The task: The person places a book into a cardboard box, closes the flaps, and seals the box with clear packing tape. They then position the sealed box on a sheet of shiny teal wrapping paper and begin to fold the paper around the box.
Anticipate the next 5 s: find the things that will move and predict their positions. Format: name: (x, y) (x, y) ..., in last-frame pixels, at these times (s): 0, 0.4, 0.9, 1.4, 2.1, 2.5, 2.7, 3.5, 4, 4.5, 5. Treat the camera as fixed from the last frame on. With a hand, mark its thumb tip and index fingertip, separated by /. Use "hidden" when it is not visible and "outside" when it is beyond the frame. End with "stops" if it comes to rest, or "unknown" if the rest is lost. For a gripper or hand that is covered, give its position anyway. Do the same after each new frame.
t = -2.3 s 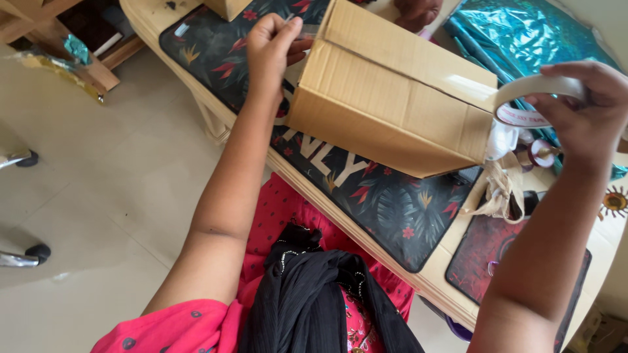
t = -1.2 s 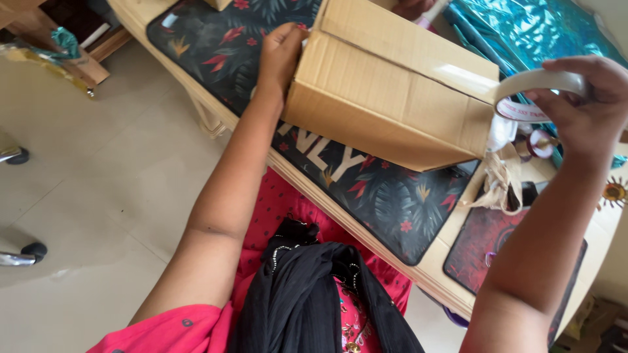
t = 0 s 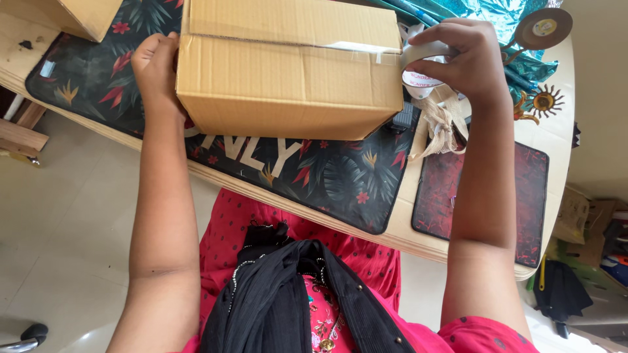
clear packing tape roll: (429, 64) (432, 59) (432, 69) (430, 75) (438, 83) (458, 72) (455, 71) (470, 71) (463, 78) (455, 80) (452, 80)
left hand: (172, 34)/(173, 61) (174, 36)/(173, 61) (181, 37)/(183, 62) (182, 39)/(191, 63) outside (414, 122)/(427, 56) (401, 125)/(418, 53) (403, 122)/(409, 58) (409, 121)/(409, 79) (418, 109)/(418, 66) (374, 112)/(368, 38)
right hand: (409, 68)/(419, 44) (421, 65)/(425, 41) (414, 77)/(418, 55) (408, 79)/(413, 62) (422, 76)/(417, 63) (437, 88)/(461, 43) (446, 77)/(459, 50) (455, 73)/(449, 50) (440, 69)/(440, 42) (436, 70)/(435, 51) (436, 78)/(437, 55)

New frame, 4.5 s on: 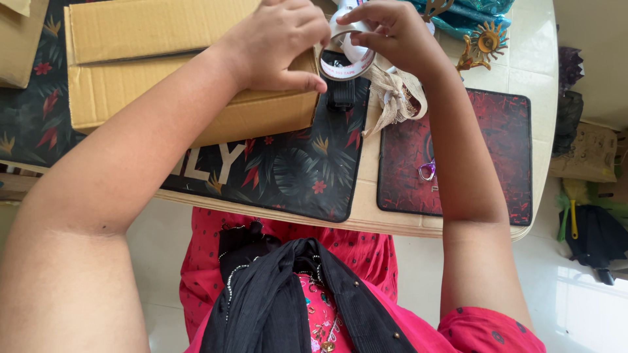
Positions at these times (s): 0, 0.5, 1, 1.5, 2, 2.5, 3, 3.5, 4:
clear packing tape roll: (345, 52) (340, 54) (336, 54) (320, 58) (294, 57) stops
left hand: (324, 92)/(316, 43) (275, 106)/(253, 25) (266, 130)/(234, 35) (256, 127)/(231, 36) (245, 130)/(201, 47) (230, 103)/(198, 53) (223, 133)/(155, 60) (183, 132)/(105, 67) (178, 134)/(68, 59)
right hand: (347, 41)/(339, 20) (348, 50)/(340, 24) (347, 54)/(341, 15) (316, 45)/(320, 3) (247, 70)/(207, 17) (207, 89)/(188, 41) (259, 66)/(254, 17) (300, 64)/(299, 10) (319, 66)/(337, 26)

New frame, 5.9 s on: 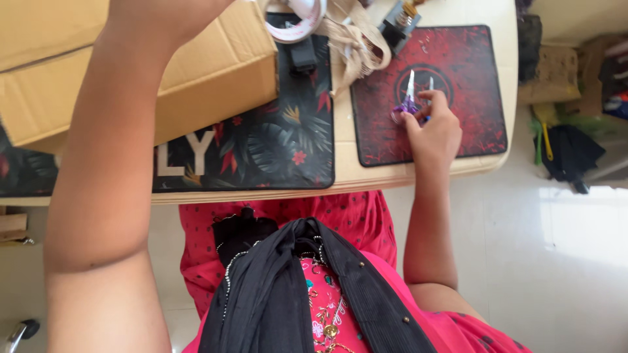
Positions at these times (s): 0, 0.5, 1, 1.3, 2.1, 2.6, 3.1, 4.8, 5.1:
clear packing tape roll: hidden (292, 12) (298, 10) (300, 11) (310, 9) (309, 8) (308, 8) outside outside
purple-handled scissors: (407, 102) (405, 107) (318, 93) (315, 73) (287, 48) (282, 42) (282, 44) (367, 105) (367, 104)
right hand: (402, 117)/(423, 96) (405, 119)/(426, 94) (326, 113)/(331, 91) (323, 73)/(315, 76) (290, 34)/(285, 47) (289, 31)/(285, 47) (286, 33)/(283, 48) (367, 114)/(373, 106) (320, 59)/(313, 22)

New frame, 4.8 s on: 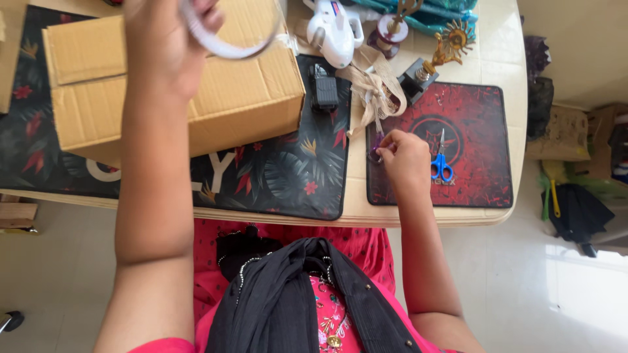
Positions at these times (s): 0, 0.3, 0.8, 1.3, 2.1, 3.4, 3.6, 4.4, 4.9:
clear packing tape roll: (231, 18) (158, 53) (163, 56) (159, 51) (172, 49) (124, 52) (124, 51) (320, 111) (311, 134)
closed brown cardboard box: (191, 83) (191, 83) (191, 83) (191, 83) (169, 80) (175, 86) stops
left hand: outside (82, 23)/(116, 11) (90, 25)/(116, 14) (93, 23)/(117, 12) (97, 19)/(119, 5) (30, 26)/(61, 35) (28, 23)/(63, 30) (285, 116)/(297, 88) (295, 109)/(310, 98)
right hand: (378, 151)/(385, 144) (337, 102)/(333, 71) (313, 62)/(287, 35) (314, 51)/(303, 30) (290, 79)/(280, 69) (223, 101)/(244, 54) (238, 93)/(260, 46) (327, 150)/(359, 101) (299, 191)/(321, 133)

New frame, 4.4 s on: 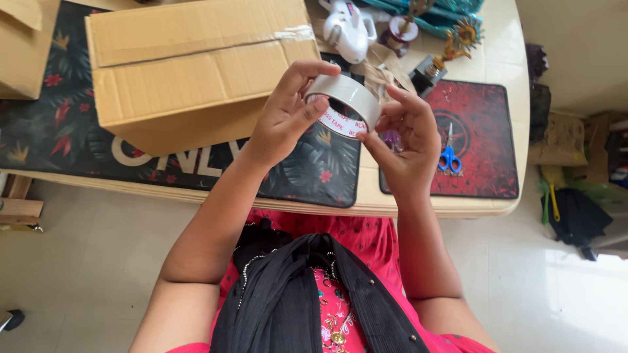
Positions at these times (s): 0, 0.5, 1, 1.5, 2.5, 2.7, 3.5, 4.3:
clear packing tape roll: (342, 105) (333, 127) (327, 110) (340, 92) (337, 145) (339, 150) (340, 148) (334, 154)
left hand: (324, 98)/(335, 73) (327, 96)/(342, 86) (317, 83)/(327, 81) (324, 94)/(321, 64) (341, 177)/(332, 118) (341, 179)/(328, 125) (336, 170)/(345, 127) outside
right hand: (355, 135)/(388, 89) (329, 172)/(354, 115) (326, 152)/(345, 118) (358, 116)/(370, 77) (354, 155)/(360, 134) (353, 155)/(357, 137) (351, 140)/(359, 115) outside

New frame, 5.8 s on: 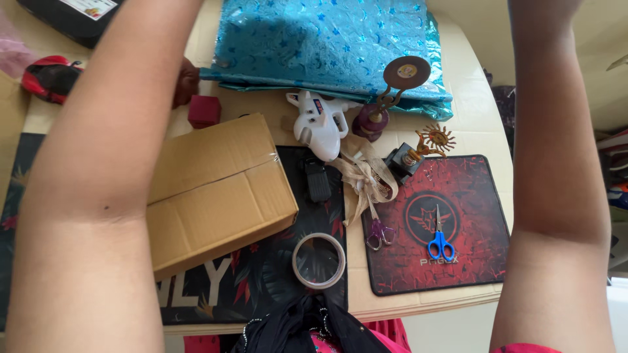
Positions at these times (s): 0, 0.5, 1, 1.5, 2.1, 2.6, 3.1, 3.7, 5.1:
closed brown cardboard box: (196, 196) (196, 196) (196, 196) (196, 196) (196, 196) (196, 196) (196, 196) (273, 156) (314, 160)
shiny teal wrapping paper sheet: hidden (301, 82) (189, 174) (180, 193) (195, 197) (197, 189) (204, 195) (200, 216) (221, 182)

